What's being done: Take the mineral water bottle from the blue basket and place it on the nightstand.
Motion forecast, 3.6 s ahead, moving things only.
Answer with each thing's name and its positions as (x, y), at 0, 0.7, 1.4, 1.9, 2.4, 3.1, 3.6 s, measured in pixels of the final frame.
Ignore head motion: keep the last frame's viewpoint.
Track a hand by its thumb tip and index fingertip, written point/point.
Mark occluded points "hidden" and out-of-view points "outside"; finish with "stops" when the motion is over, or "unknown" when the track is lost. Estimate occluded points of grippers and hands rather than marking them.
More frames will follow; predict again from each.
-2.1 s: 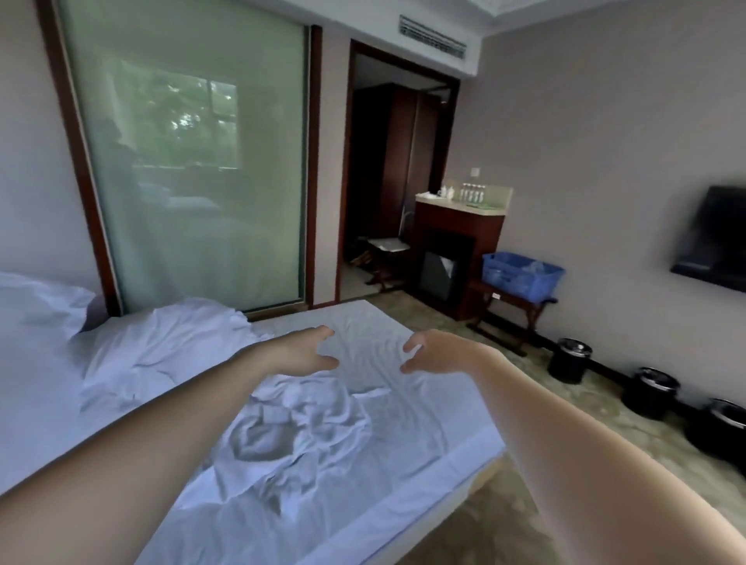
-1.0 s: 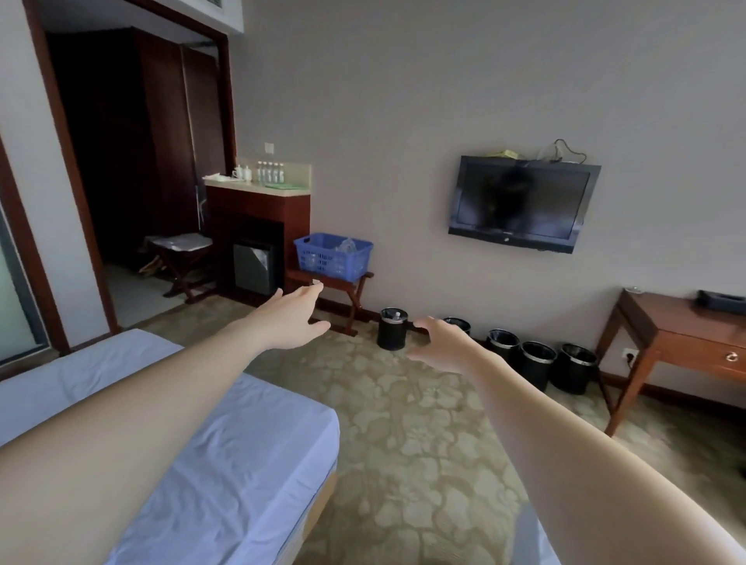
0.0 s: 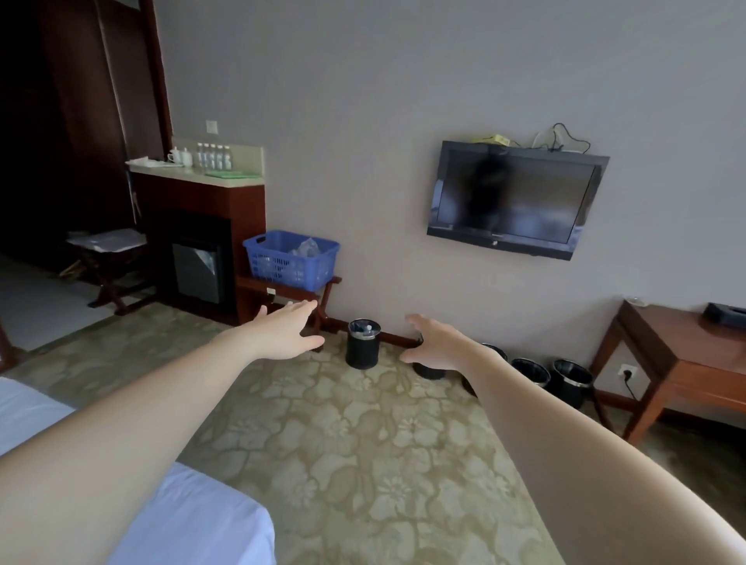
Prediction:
left hand: (323, 337)/(316, 298) (336, 288)/(328, 262) (311, 253)/(304, 238) (317, 227)/(310, 215) (295, 214)/(289, 206) (283, 210)/(278, 203) (283, 209)/(278, 205)
right hand: (404, 354)/(407, 319) (385, 296)/(385, 275) (350, 257)/(352, 242) (344, 231)/(342, 228) (320, 222)/(318, 217) (304, 216)/(303, 211) (302, 212)/(301, 209)

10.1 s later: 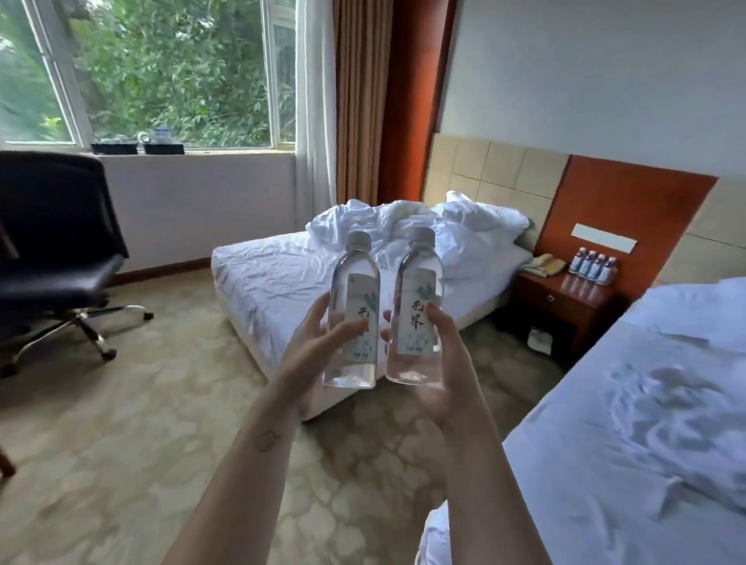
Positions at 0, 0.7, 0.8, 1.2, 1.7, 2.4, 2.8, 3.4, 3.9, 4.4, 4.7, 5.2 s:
clear water bottle with white cap: (353, 315) (473, 227) (480, 222) (502, 209) (533, 199) (580, 203) (583, 197) (581, 224) (566, 267) (569, 271) (569, 272) (569, 265)
clear water bottle with white cap: (416, 310) (501, 225) (506, 222) (521, 209) (549, 200) (595, 203) (595, 196) (592, 223) (576, 269) (579, 274) (579, 275) (578, 268)
left hand: (368, 322)/(356, 291) (477, 229)/(477, 223) (483, 225)/(484, 219) (505, 207)/(506, 208) (534, 198)/(536, 200) (583, 201)/(583, 203) (585, 195)/(585, 198) (586, 225)/(583, 225) (569, 269)/(566, 267) (572, 277)/(568, 269) (567, 281)/(565, 270) (563, 275)/(563, 263)
right hand: (419, 305)/(397, 306) (498, 219)/(494, 222) (503, 216)/(498, 222) (519, 207)/(513, 213) (547, 198)/(545, 203) (594, 201)/(591, 205) (592, 195)/(593, 198) (590, 224)/(593, 224) (572, 271)/(576, 270) (574, 278)/(582, 273) (570, 283)/(579, 279) (571, 275)/(579, 274)

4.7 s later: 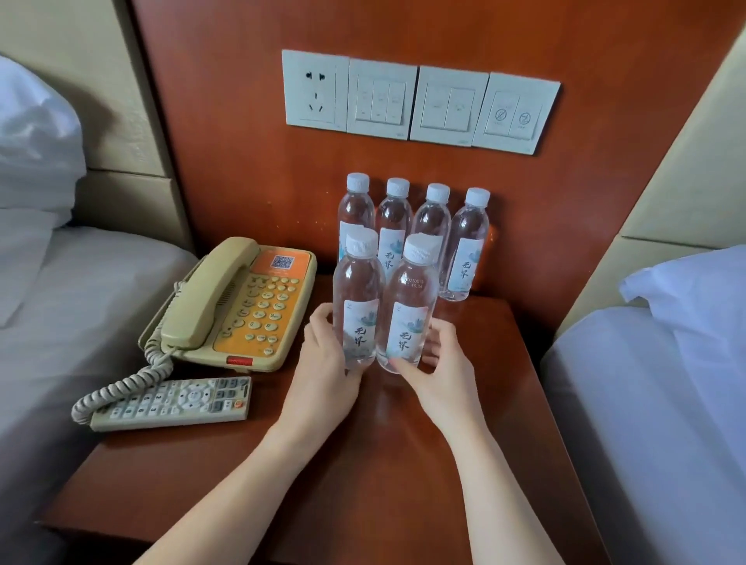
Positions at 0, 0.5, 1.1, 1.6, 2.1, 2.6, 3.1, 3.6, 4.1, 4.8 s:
clear water bottle with white cap: (358, 301) (341, 252) (343, 245) (350, 246) (350, 247) (351, 249) (351, 243) (371, 249) (395, 252) (383, 251)
clear water bottle with white cap: (409, 304) (382, 259) (381, 255) (392, 255) (391, 256) (391, 256) (392, 256) (411, 259) (434, 262) (422, 260)
clear water bottle with white cap: (465, 246) (465, 246) (465, 246) (465, 246) (467, 246) (445, 266) (432, 261) (453, 262) (476, 266) (464, 264)
clear water bottle with white cap: (356, 213) (356, 213) (356, 213) (356, 213) (356, 213) (356, 213) (356, 213) (380, 194) (407, 197) (391, 188)
clear water bottle with white cap: (393, 224) (393, 224) (393, 224) (393, 224) (393, 224) (393, 224) (393, 224) (415, 199) (441, 202) (427, 197)
clear water bottle with white cap: (431, 224) (431, 224) (431, 224) (431, 224) (431, 224) (431, 224) (431, 224) (453, 209) (477, 211) (464, 208)
left hand: (371, 354)/(340, 301) (337, 306)/(316, 251) (350, 296)/(324, 244) (363, 295)/(338, 246) (360, 295)/(334, 246) (365, 297)/(334, 246) (388, 278)/(344, 246) (404, 284)/(370, 262) (421, 307)/(383, 262) (394, 305)/(369, 258)
right hand: (386, 358)/(415, 323) (366, 297)/(394, 281) (367, 294)/(394, 275) (371, 296)/(400, 271) (444, 276)/(480, 257) (424, 301)/(451, 276) (394, 295)/(442, 244) (412, 294)/(452, 251) (435, 297)/(473, 254) (437, 308)/(463, 277)

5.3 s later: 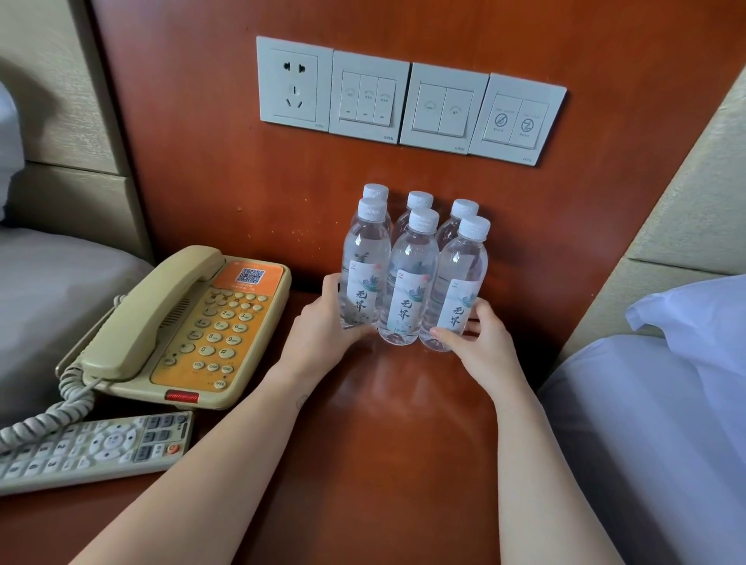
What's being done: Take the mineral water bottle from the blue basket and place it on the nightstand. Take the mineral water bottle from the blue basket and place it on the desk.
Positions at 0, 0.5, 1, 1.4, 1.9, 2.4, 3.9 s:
left hand: (381, 328)/(350, 277) (392, 333)/(336, 257) (394, 327)/(341, 247) (395, 322)/(338, 254) (399, 328)/(330, 263) (510, 8)/outside unknown
right hand: (431, 330)/(453, 300) (422, 333)/(455, 295) (403, 324)/(449, 292) (405, 325)/(450, 288) (429, 315)/(496, 295) (602, 137)/(615, 125) unknown

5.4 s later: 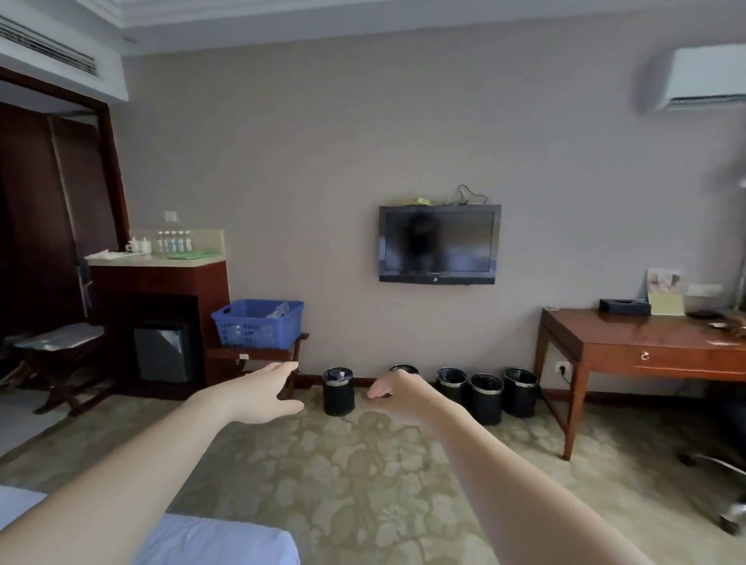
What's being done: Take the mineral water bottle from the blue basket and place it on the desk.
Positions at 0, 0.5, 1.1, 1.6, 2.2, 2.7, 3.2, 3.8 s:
left hand: (306, 403)/(298, 357) (360, 354)/(354, 327) (373, 314)/(362, 296) (340, 286)/(330, 271) (293, 279)/(281, 268) (271, 268)/(260, 259) (241, 267)/(233, 259) (245, 273)/(240, 268)
right hand: (374, 404)/(382, 406) (405, 361)/(402, 348) (398, 318)/(394, 311) (358, 287)/(356, 278) (317, 273)/(314, 266) (288, 268)/(285, 259) (258, 267)/(256, 261) (259, 276)/(259, 272)

